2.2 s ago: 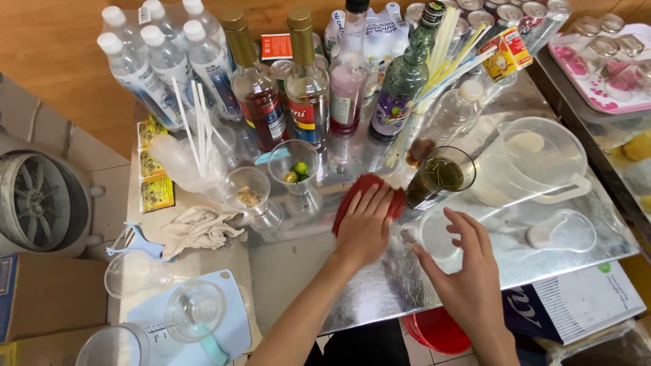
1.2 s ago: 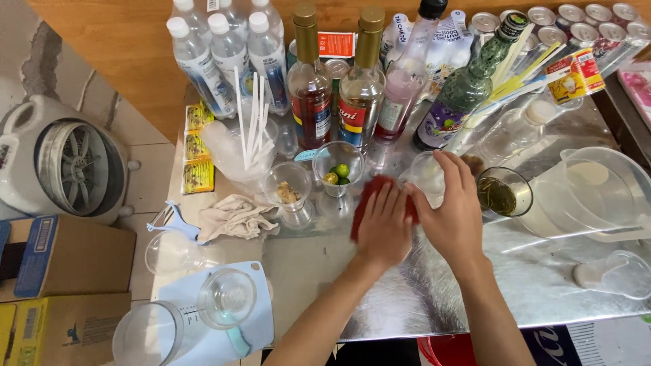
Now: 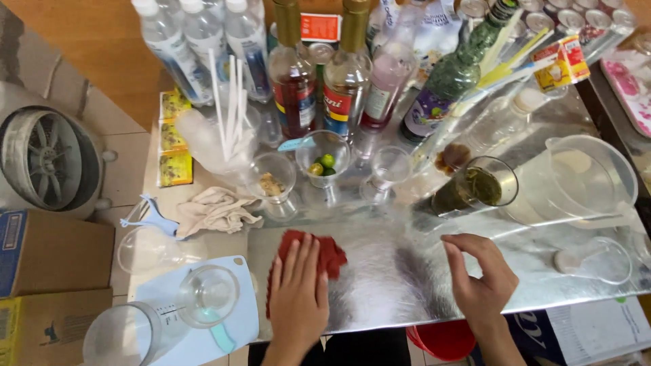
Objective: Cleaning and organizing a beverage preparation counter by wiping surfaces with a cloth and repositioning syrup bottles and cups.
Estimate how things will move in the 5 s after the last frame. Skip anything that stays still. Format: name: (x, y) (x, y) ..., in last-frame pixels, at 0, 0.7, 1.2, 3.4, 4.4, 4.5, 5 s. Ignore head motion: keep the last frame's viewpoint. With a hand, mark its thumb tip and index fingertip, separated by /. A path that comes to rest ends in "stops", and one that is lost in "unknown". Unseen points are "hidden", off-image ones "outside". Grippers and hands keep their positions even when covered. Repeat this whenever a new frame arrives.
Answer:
red cloth: (307, 262) (289, 266) (289, 229) (316, 251) (314, 253) (312, 253) (302, 270)
clear cup with ginger pieces: (273, 180) (271, 182) (316, 213) (283, 184) stops
left hand: (324, 272)/(316, 240) (312, 282)/(306, 251) (300, 237)/(287, 207) (331, 278)/(323, 246) (330, 275)/(322, 243) (327, 273)/(319, 241) (317, 295)/(312, 264)
right hand: (444, 242)/(443, 240) (280, 217)/(277, 192) (314, 246)/(315, 241) unknown

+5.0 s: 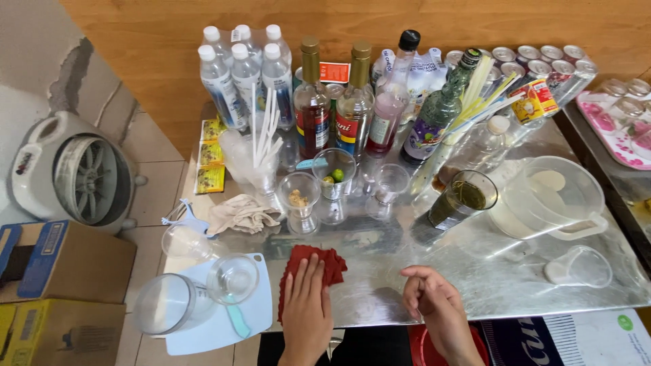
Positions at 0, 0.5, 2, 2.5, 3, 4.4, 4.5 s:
red cloth: (311, 274) (372, 320) (368, 245) stops
light blue peeler: (188, 221) (188, 221) (188, 221) (193, 213) (347, 315) hidden hidden
left hand: (325, 287)/(322, 260) (380, 337)/(390, 320) (145, 329)/(180, 301) (183, 211)/(177, 211) (302, 295)/(307, 276) (400, 321)/(375, 301) (358, 288)/(368, 290)
right hand: (426, 278)/(402, 275) (426, 279)/(405, 276) (367, 262)/(373, 246) (369, 276)/(374, 262) (436, 334)/(400, 296) (445, 346)/(442, 352) (449, 361)/(445, 361)

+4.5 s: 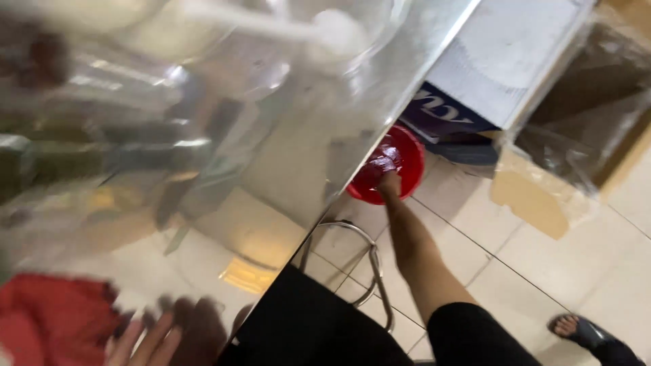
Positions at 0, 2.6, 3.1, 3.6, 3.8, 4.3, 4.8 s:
left hand: (159, 350)/(178, 329) outside outside unknown

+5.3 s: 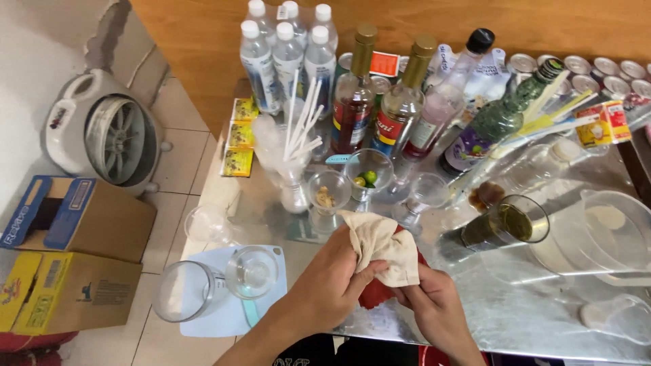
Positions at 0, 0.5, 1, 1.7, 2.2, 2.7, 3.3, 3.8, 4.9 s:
light blue peeler: hidden hidden hidden (397, 280) (393, 275) (410, 270) (400, 262) (403, 262) (407, 253)
beige cloth: (382, 247) (377, 255) (386, 259) (387, 253) (386, 246) (398, 249) (384, 246) (387, 241) (382, 238)
left hand: (381, 263)/(386, 227) (374, 271)/(374, 239) (379, 269)/(380, 243) (382, 251)/(385, 243) (376, 240)/(380, 252) (404, 277)/(412, 239) (386, 247)/(396, 244) (389, 242)/(395, 258) (381, 239)/(391, 240)
right hand: (397, 272)/(401, 299) (394, 276)/(381, 289) (404, 277)/(388, 287) (387, 282)/(392, 312) (390, 278)/(392, 307) (402, 276)/(387, 273) (399, 276)/(387, 278) (401, 275)/(388, 260) (412, 276)/(401, 263)

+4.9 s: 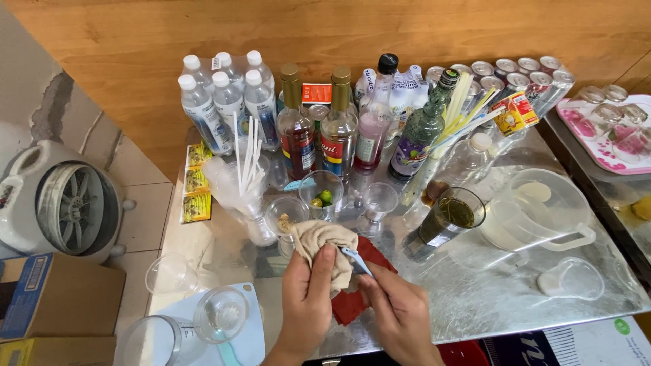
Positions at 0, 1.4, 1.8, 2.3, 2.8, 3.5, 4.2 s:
light blue peeler: (356, 259) (363, 268) (348, 265) (340, 282) (335, 280) (370, 249) (348, 229)
beige cloth: (325, 249) (338, 235) (315, 235) (319, 241) (318, 236) (277, 225) (357, 258)
left hand: (328, 250)/(339, 250) (336, 234)/(351, 232) (302, 232)/(321, 244) (320, 246)/(325, 240) (309, 230)/(316, 255) (233, 227)/(259, 196) (372, 255)/(372, 245)
right hand: (363, 279)/(353, 269) (360, 281)/(349, 272) (349, 280)/(339, 267) (338, 287)/(333, 291) (334, 293)/(330, 290) (376, 265)/(355, 282) (361, 272)/(396, 210)

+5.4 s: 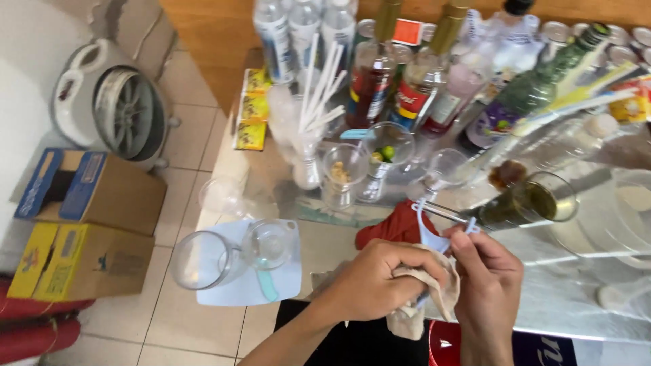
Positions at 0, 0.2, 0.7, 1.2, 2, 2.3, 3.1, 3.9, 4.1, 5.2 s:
red cloth: (392, 230) (392, 230) (392, 230) (409, 235) (228, 137) (241, 151) (256, 160) (298, 178) (366, 230) (440, 243)
light blue peeler: (438, 236) (443, 237) (488, 243) (491, 274) (473, 291) (477, 292) (440, 266) (503, 300) (522, 315) (452, 259)
beige cloth: (424, 290) (410, 305) (353, 233) (326, 239) stops
left hand: (419, 285)/(446, 288) (407, 298)/(426, 303) (353, 247)/(360, 222) (404, 248)/(424, 216) (238, 145)/(252, 144) (257, 158)/(268, 159) (269, 163)/(280, 163) (271, 169)/(291, 167) (322, 225)/(341, 209) (447, 277)/(441, 271)
right hand: (457, 236)/(448, 237) (469, 233)/(457, 246) (524, 242)/(519, 240) (520, 272)/(512, 271) (493, 278)/(479, 280) (484, 274)/(471, 277) (458, 268)/(446, 264) (530, 304)/(509, 297) (550, 314)/(528, 309) (473, 258)/(457, 254)

